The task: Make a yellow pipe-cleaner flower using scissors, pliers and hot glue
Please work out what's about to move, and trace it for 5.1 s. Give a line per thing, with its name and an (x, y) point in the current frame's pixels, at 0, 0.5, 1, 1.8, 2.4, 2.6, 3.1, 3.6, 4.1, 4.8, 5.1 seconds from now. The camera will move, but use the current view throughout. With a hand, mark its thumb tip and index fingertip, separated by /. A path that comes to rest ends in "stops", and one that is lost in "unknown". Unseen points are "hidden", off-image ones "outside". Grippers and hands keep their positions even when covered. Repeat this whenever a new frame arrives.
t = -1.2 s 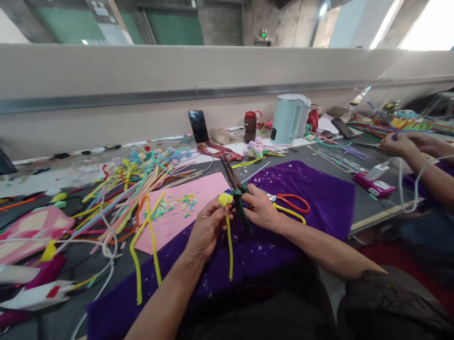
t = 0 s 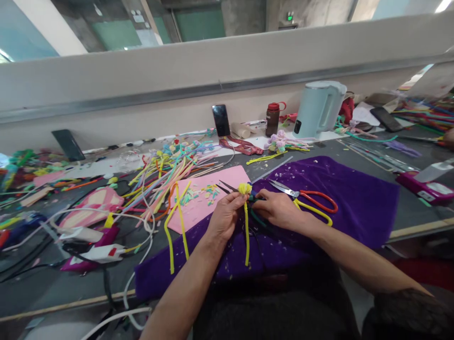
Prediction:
yellow pipe-cleaner flower: (245, 190) (244, 191) (231, 188) (220, 182) (218, 184) stops
green-handled needle-nose pliers: (251, 199) (251, 200) (268, 190) (266, 197) (267, 205) stops
left hand: (248, 197)/(248, 196) (246, 199)/(245, 198) (232, 196)/(232, 198) (222, 191)/(223, 190) (218, 191)/(219, 189) stops
right hand: (259, 211)/(253, 212) (256, 221)/(256, 214) (270, 210)/(277, 204) (272, 220)/(272, 210) (277, 226)/(282, 219) (276, 227)/(276, 219) (276, 226)/(279, 220) (276, 226)/(279, 220) (277, 226)/(281, 220) (277, 225)/(285, 219) (278, 225)/(289, 218)

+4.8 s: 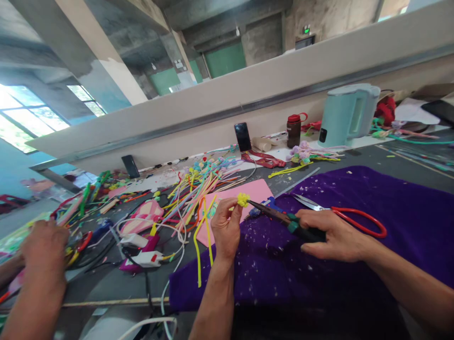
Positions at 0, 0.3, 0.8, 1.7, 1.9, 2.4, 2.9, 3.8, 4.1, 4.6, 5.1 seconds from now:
right hand: (305, 245)/(315, 240) (307, 246)/(319, 238) (311, 243)/(323, 237) (309, 245)/(321, 238) (308, 245)/(321, 238) (307, 245)/(320, 238) (307, 246)/(320, 238) (315, 241)/(317, 240) (310, 249)/(325, 239) (306, 250)/(320, 241) (304, 247)/(319, 239)

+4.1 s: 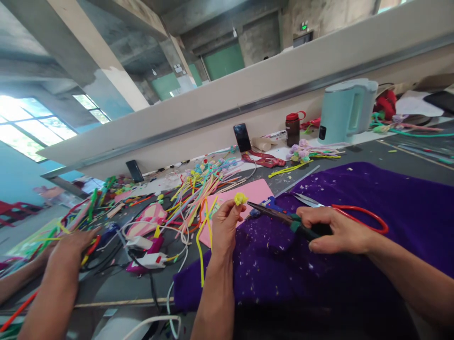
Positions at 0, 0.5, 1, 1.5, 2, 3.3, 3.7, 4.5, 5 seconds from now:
yellow pipe-cleaner flower: (240, 199) (241, 199) (243, 200) (244, 202) (243, 199) (245, 201) (249, 204) (243, 200) (245, 201)
left hand: (241, 205)/(242, 203) (243, 206)/(245, 206) (244, 206)/(245, 205) (245, 207)/(247, 204) (244, 206)/(247, 205) (247, 208)/(250, 211) (247, 209)/(250, 208) (244, 206)/(247, 207) (248, 208)/(251, 209)

